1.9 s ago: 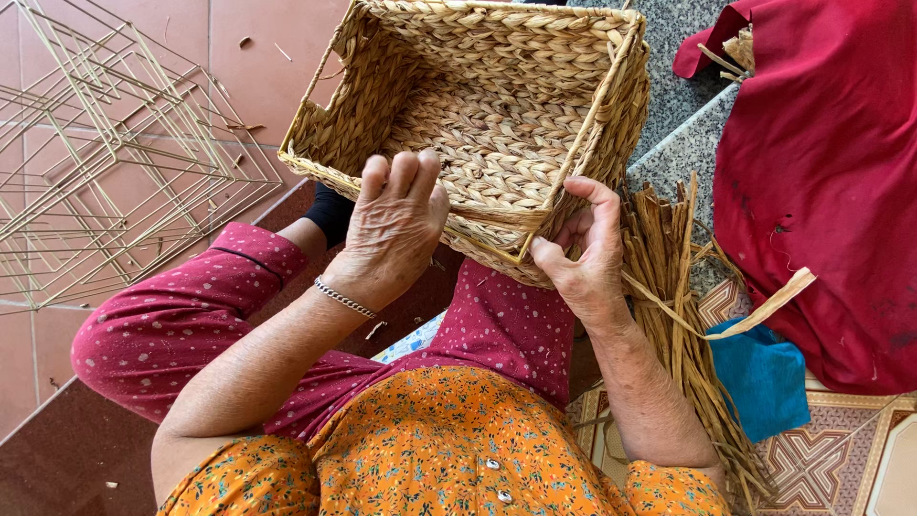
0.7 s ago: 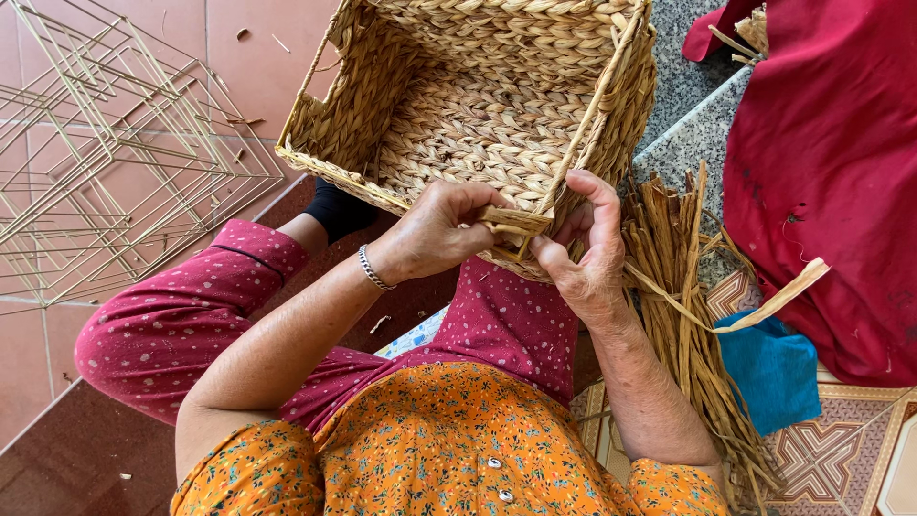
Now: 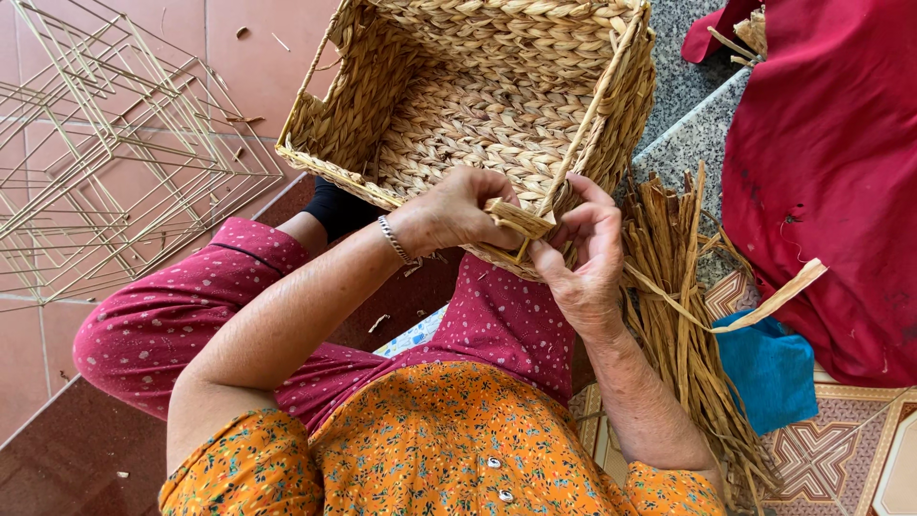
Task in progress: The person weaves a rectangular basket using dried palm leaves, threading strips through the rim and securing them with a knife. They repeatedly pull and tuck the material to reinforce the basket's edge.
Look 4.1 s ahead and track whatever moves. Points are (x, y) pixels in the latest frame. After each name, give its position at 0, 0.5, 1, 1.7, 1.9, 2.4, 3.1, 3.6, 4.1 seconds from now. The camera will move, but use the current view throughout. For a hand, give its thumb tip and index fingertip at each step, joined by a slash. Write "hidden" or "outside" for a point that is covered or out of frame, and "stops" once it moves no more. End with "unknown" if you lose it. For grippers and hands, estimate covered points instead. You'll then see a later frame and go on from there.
short dried palm strip: (519, 219) (517, 210) (519, 210) (559, 261) (558, 280) (540, 263) (540, 294) (462, 222) (508, 224)
left hand: (515, 243)/(511, 222) (510, 234)/(517, 200) (516, 231)/(531, 199) (516, 244)/(531, 215) (521, 256)/(534, 211) (526, 255)/(529, 212) (523, 256)/(531, 217) (492, 225)/(501, 212) (463, 236)/(477, 201)
right hand: (536, 240)/(567, 214) (536, 240)/(545, 228) (533, 243)/(541, 239) (605, 294)/(600, 291) (583, 318)/(583, 312) (540, 290)/(549, 312) (562, 325)/(566, 324) (524, 222)/(525, 200) (548, 228)/(539, 187)

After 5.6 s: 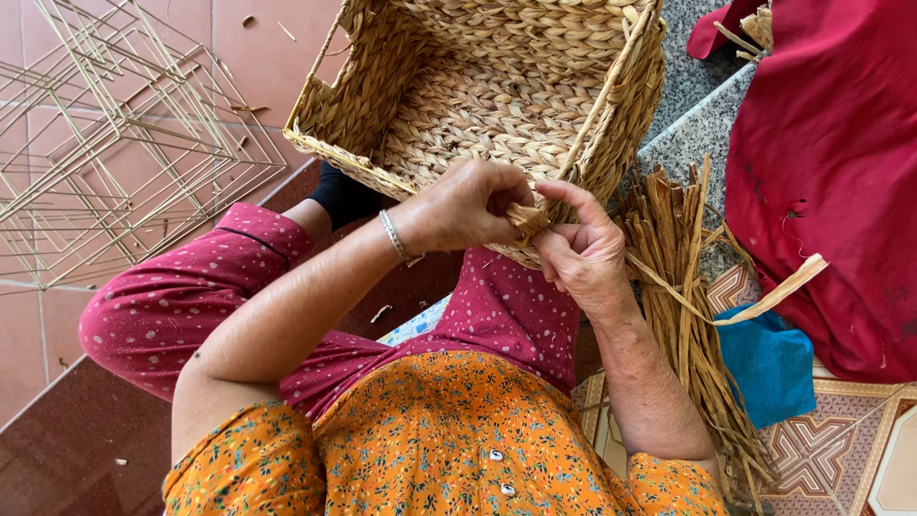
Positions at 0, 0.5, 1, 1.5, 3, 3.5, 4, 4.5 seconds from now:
right hand: (539, 236)/(543, 190) (542, 239)/(542, 190) (542, 243)/(540, 195) (542, 241)/(541, 193) (539, 247)/(537, 197) (535, 239)/(556, 221) (530, 241)/(542, 230) (541, 240)/(547, 241)

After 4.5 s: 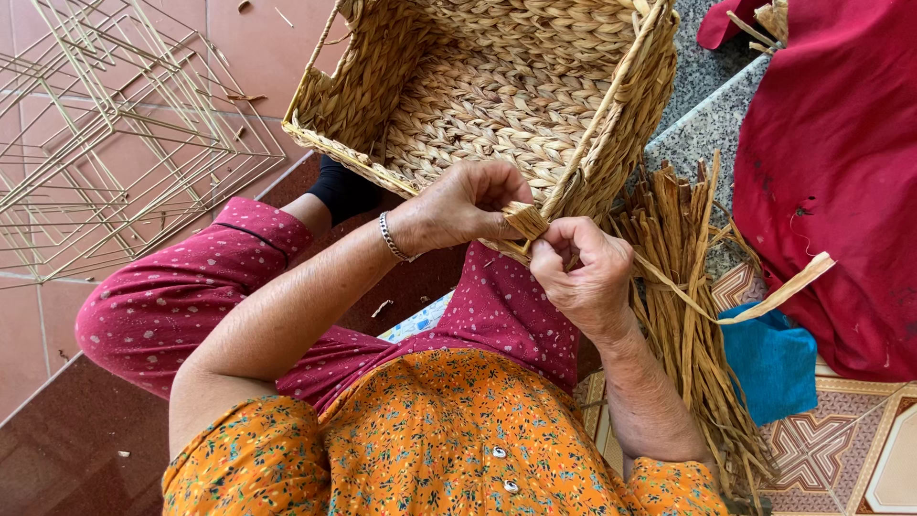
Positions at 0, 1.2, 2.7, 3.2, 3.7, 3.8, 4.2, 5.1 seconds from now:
woven rectangular basket: (484, 100) (484, 106) (480, 89) (458, 161) (467, 189) (465, 189) (460, 191) (449, 182)
short dried palm strip: (524, 221) (535, 267) (528, 218) (576, 155) (601, 145) (600, 144) (611, 141) (607, 131)
left hand: (526, 229)/(529, 208) (533, 263)/(526, 228) (530, 202)/(514, 196) (556, 147)/(562, 133) (564, 163)/(576, 149) (560, 168)/(575, 141) (568, 141)/(566, 122) (580, 147)/(579, 129)
right hand: (546, 240)/(552, 241) (530, 279)/(545, 307) (540, 246)/(616, 192) (606, 195)/(632, 138) (612, 170)/(640, 116) (602, 175)/(636, 123) (595, 167)/(629, 131) (591, 166)/(624, 155)

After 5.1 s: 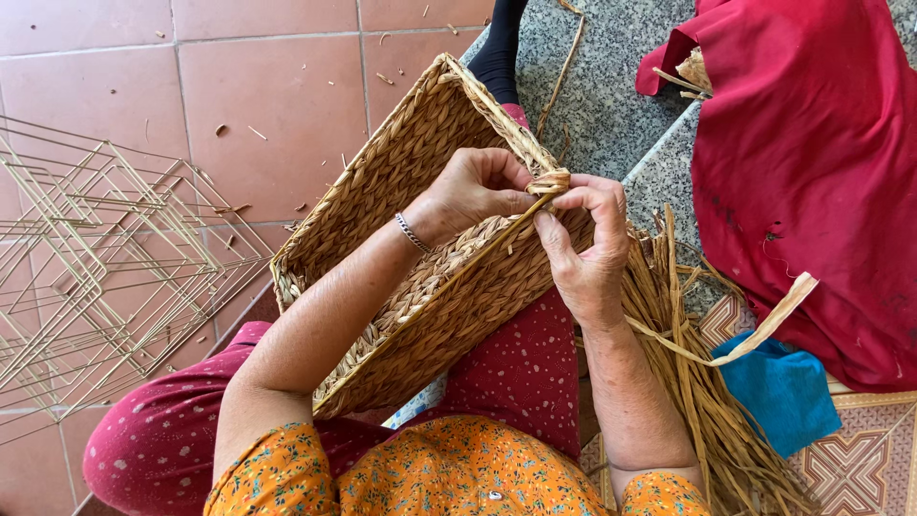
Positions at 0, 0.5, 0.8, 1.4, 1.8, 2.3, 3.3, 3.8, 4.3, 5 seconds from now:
woven rectangular basket: (427, 241) (427, 241) (427, 236) (427, 238) (423, 234) (424, 233) (434, 229) (458, 226) (455, 234) (452, 211)
short dried palm strip: (547, 183) (545, 180) (549, 179) (560, 210) (544, 190) (548, 196) (546, 205) (563, 219) (583, 184) (583, 184)
long dried palm strip: (728, 357) (728, 357) (728, 357) (728, 357) (728, 357) (728, 357) (728, 357) (728, 357) (685, 333) (639, 345)
left hand: (532, 199)/(530, 185) (528, 195)/(527, 190) (527, 202)/(531, 200) (528, 219)/(531, 180) (524, 189)/(523, 198) (524, 220)/(529, 176) (514, 233)/(523, 191) (506, 211)/(523, 182) (506, 210)/(516, 172) (587, 302)/(593, 299)
right hand: (537, 212)/(558, 200) (527, 224)/(552, 202) (543, 201)/(550, 198) (579, 239)/(586, 243) (543, 224)/(546, 217) (560, 210)/(572, 215) (541, 229)/(544, 255) (528, 257)/(532, 278) (628, 323)/(642, 314) (606, 354)/(614, 345)

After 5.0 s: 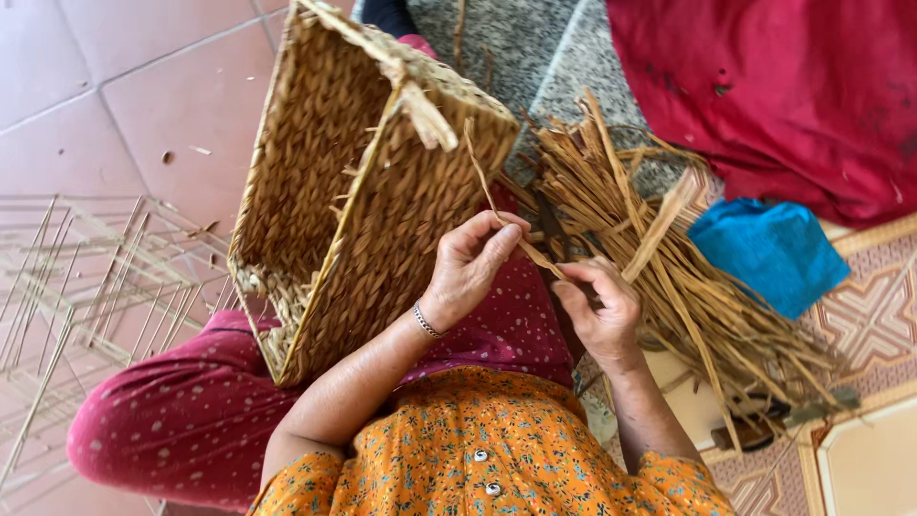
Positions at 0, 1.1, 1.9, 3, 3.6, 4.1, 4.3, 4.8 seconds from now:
long dried palm strip: (552, 268) (463, 242) (476, 261) (512, 285) (507, 263) (489, 275) (483, 266) (493, 269)
left hand: (516, 230)/(527, 225) (435, 213)/(434, 180) (399, 198)/(406, 198) (456, 219)/(467, 208) (481, 235)/(497, 227) (443, 211)/(447, 215) (432, 207)/(440, 208) (394, 190)/(397, 196)
right hand: (558, 279)/(565, 268) (561, 272)/(558, 252) (616, 303)/(615, 303) (622, 312)/(621, 313) (612, 306)/(607, 300) (598, 317)/(599, 321) (605, 318)/(604, 320) (633, 316)/(630, 318)

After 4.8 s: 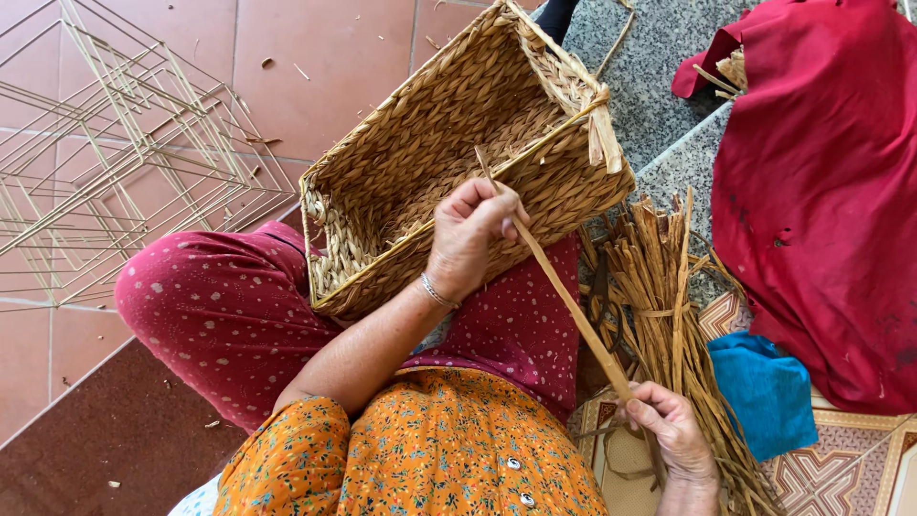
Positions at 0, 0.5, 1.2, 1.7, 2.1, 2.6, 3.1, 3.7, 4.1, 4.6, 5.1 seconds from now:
woven rectangular basket: (464, 165) (464, 165) (460, 180) (459, 180) (455, 173) (453, 173) (447, 169) (444, 179) (442, 183) (440, 171) (446, 182)
short dried palm strip: (603, 136) (603, 136) (599, 126) (564, 89) (575, 83) (572, 97) (577, 95) (575, 103) (576, 108) (574, 87) (575, 102)
long dried palm strip: (567, 301) (633, 318) (641, 190) (619, 153) (615, 123) (608, 116) (593, 131) (579, 126) (556, 135) (569, 161) (588, 139)
left hand: (513, 201)/(513, 208) (570, 246)/(564, 246) (579, 158)/(606, 135) (539, 81)/(550, 69) (545, 97)/(560, 77) (549, 101)/(549, 95) (556, 111)/(562, 100) (559, 117)/(558, 110) (554, 123)/(559, 122) (551, 158)/(572, 125) (547, 120)/(547, 130)
right hand: (632, 405)/(627, 406) (694, 350)/(721, 325) (630, 193)/(640, 176) (590, 139)/(595, 136) (599, 124)/(611, 97) (574, 121)/(606, 106) (574, 129)/(592, 121) (568, 135)/(580, 113) (579, 127)/(576, 127) (572, 156)/(578, 155) (605, 138)/(606, 137)

